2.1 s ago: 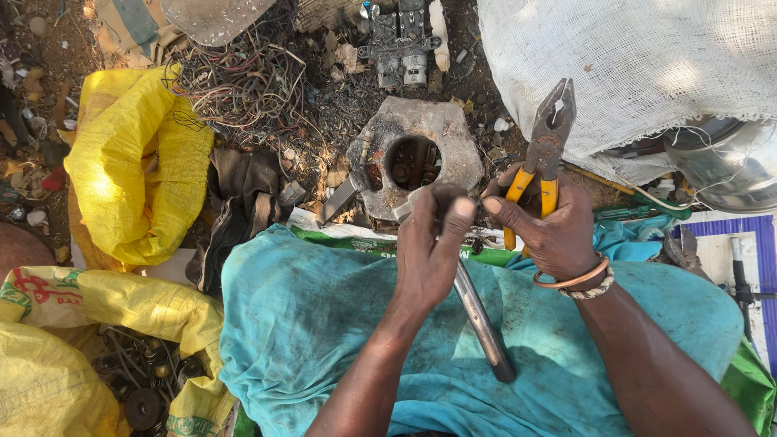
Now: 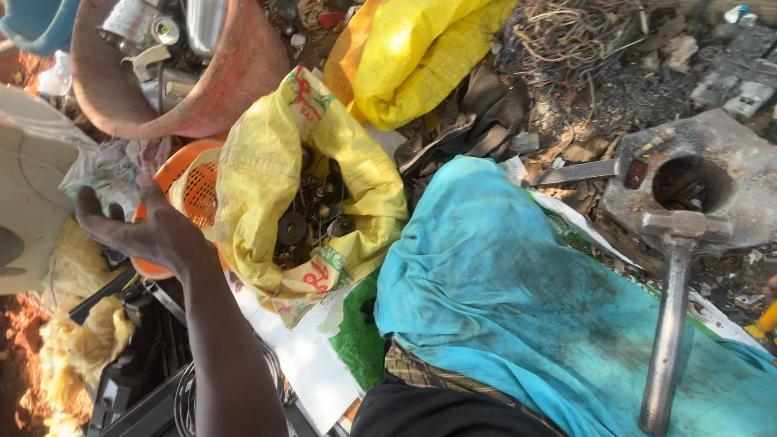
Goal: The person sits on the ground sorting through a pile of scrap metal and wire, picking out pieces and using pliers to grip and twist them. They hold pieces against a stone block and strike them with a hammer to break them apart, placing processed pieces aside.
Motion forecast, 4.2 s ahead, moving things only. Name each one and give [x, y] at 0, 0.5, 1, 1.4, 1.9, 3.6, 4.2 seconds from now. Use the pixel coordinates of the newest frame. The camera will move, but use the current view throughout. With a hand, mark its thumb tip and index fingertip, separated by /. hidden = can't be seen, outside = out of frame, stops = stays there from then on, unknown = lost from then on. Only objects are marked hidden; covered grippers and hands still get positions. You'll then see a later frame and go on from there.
yellow-handled pliers: hidden outside outside outside outside hidden [773, 304]
small dark metal scrap piece: hidden hidden [725, 281] [740, 288] [591, 228] hidden hidden
left hand: [154, 175]/[100, 176] [535, 243]/[532, 216] [720, 292]/[718, 265] [743, 289]/[737, 272] [625, 238]/[617, 230] [223, 174]/[186, 173] [238, 183]/[224, 184]

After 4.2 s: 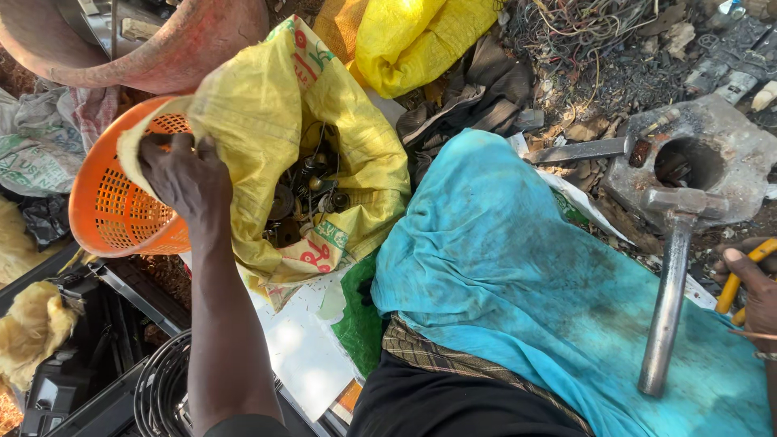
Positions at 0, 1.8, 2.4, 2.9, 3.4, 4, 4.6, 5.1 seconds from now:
yellow-handled pliers: [745, 277] outside [761, 252] outside stops
small brass valve fitting: hidden hidden [641, 131] [750, 223] [760, 229] [765, 225] [755, 229] [755, 229]
left hand: [214, 145]/[197, 146] [231, 138]/[215, 136] [649, 141]/[640, 120] [731, 220]/[754, 199] [732, 225]/[757, 200] [738, 221]/[768, 193] [731, 231]/[765, 201] [735, 233]/[761, 205]
right hand: [723, 239]/[733, 240] [724, 253]/[733, 251] [707, 267]/[746, 268] [752, 239]/[751, 229] [766, 241]/[764, 232] [753, 246]/[767, 229] [742, 249]/[761, 233] [743, 248]/[765, 230]

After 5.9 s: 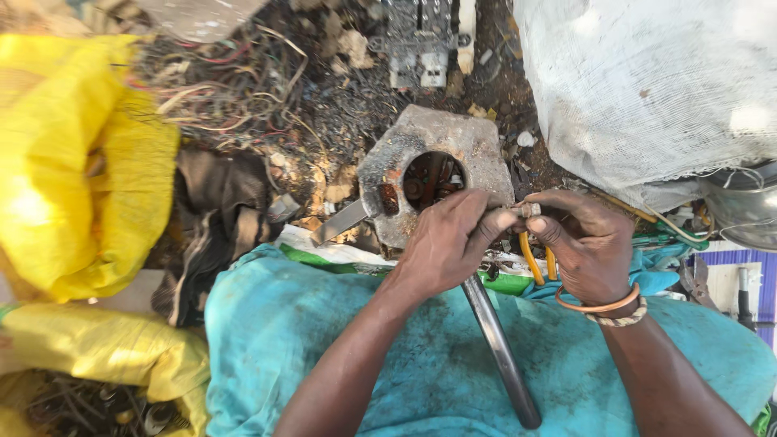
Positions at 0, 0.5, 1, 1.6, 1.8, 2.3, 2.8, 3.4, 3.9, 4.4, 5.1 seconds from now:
small brass valve fitting: [522, 211] [494, 254] [490, 262] [493, 269] [490, 269] [488, 272] [499, 272] [499, 272] [496, 278] [489, 280] [502, 266]
left hand: [508, 217]/[495, 213] [490, 283]/[492, 251] [488, 273]/[463, 264] [509, 298]/[488, 265] [502, 295]/[489, 267] [480, 289]/[479, 267] [496, 294]/[478, 274] [501, 296]/[496, 269] [504, 304]/[497, 278] [482, 306]/[476, 283] [499, 273]/[488, 247]
right hand: [533, 222]/[534, 201] [508, 246]/[492, 236] [497, 271]/[496, 251] [503, 262]/[496, 246] [504, 268]/[497, 247] [497, 277]/[491, 254] [506, 274]/[499, 252] [515, 270]/[502, 252] [513, 274]/[499, 257] [508, 279]/[495, 261] [511, 277]/[511, 248]

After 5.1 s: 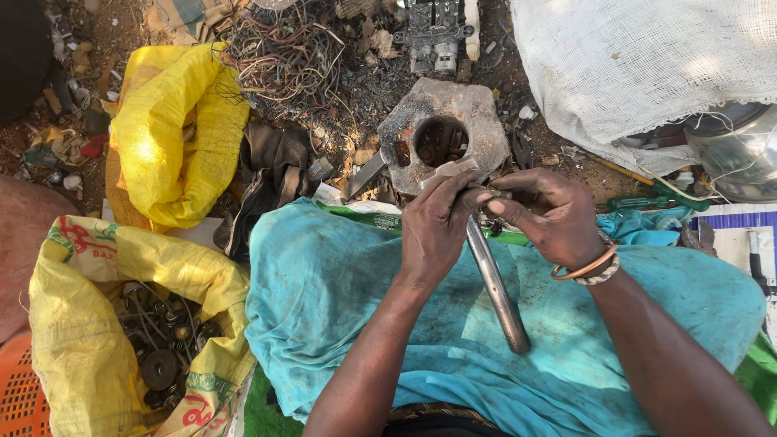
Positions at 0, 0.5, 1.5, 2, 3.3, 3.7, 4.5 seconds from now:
left hand: [483, 194]/[473, 172] [472, 193]/[472, 167] [467, 206]/[471, 190] [473, 213]/[467, 187] [483, 201]/[468, 154] [471, 198]/[465, 174] [472, 208]/[470, 187]

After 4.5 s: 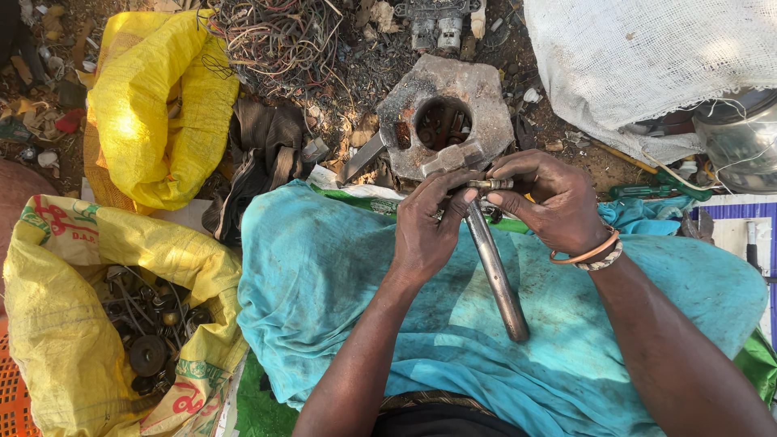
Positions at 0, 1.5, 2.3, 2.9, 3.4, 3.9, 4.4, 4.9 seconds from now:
small brass valve fitting: [490, 185] [487, 189] [484, 196] [479, 191] [481, 185] [392, 161] [409, 162] [416, 161]
left hand: [476, 194]/[475, 172] [481, 198]/[480, 175] [463, 177]/[458, 206] [476, 198]/[470, 177] [476, 197]/[469, 177] [389, 167]/[384, 155] [410, 175]/[400, 152] [410, 173]/[401, 153]
right hand: [495, 199]/[497, 177] [497, 202]/[499, 183] [481, 214]/[483, 187] [491, 205]/[490, 184] [497, 192]/[494, 177] [493, 182]/[495, 165] [484, 195]/[491, 184] [475, 221]/[487, 233]

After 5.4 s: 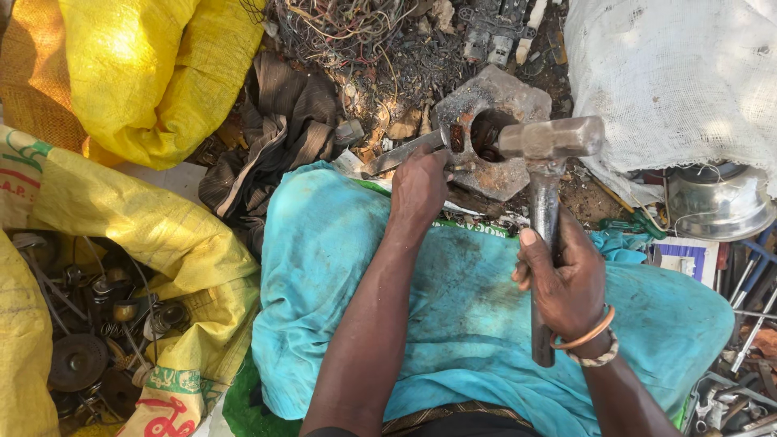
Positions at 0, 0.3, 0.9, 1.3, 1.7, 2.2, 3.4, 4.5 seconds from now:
steel-handled hammer: [545, 221] [518, 234] [517, 252] [507, 253] [510, 252] [509, 254] [514, 250] [674, 201]
flat steel chisel: [406, 152] [406, 152] [406, 152] [406, 152] [406, 152] [413, 146] [478, 126] [498, 141]
small brass valve fitting: [459, 168] [458, 168] [448, 166] [355, 104] hidden hidden hidden hidden
left hand: [445, 171]/[447, 158] [442, 171]/[447, 162] [437, 178]/[433, 156] [371, 112]/[359, 102] [320, 152]/[298, 113] [404, 168]/[392, 148] [489, 154]/[473, 115] [486, 172]/[474, 143]
right hand: [527, 236]/[530, 210] [499, 234]/[518, 206] [505, 242]/[501, 245] [486, 241]/[484, 249] [486, 243]/[485, 245] [484, 243]/[484, 246] [491, 242]/[492, 244] [623, 231]/[634, 214]

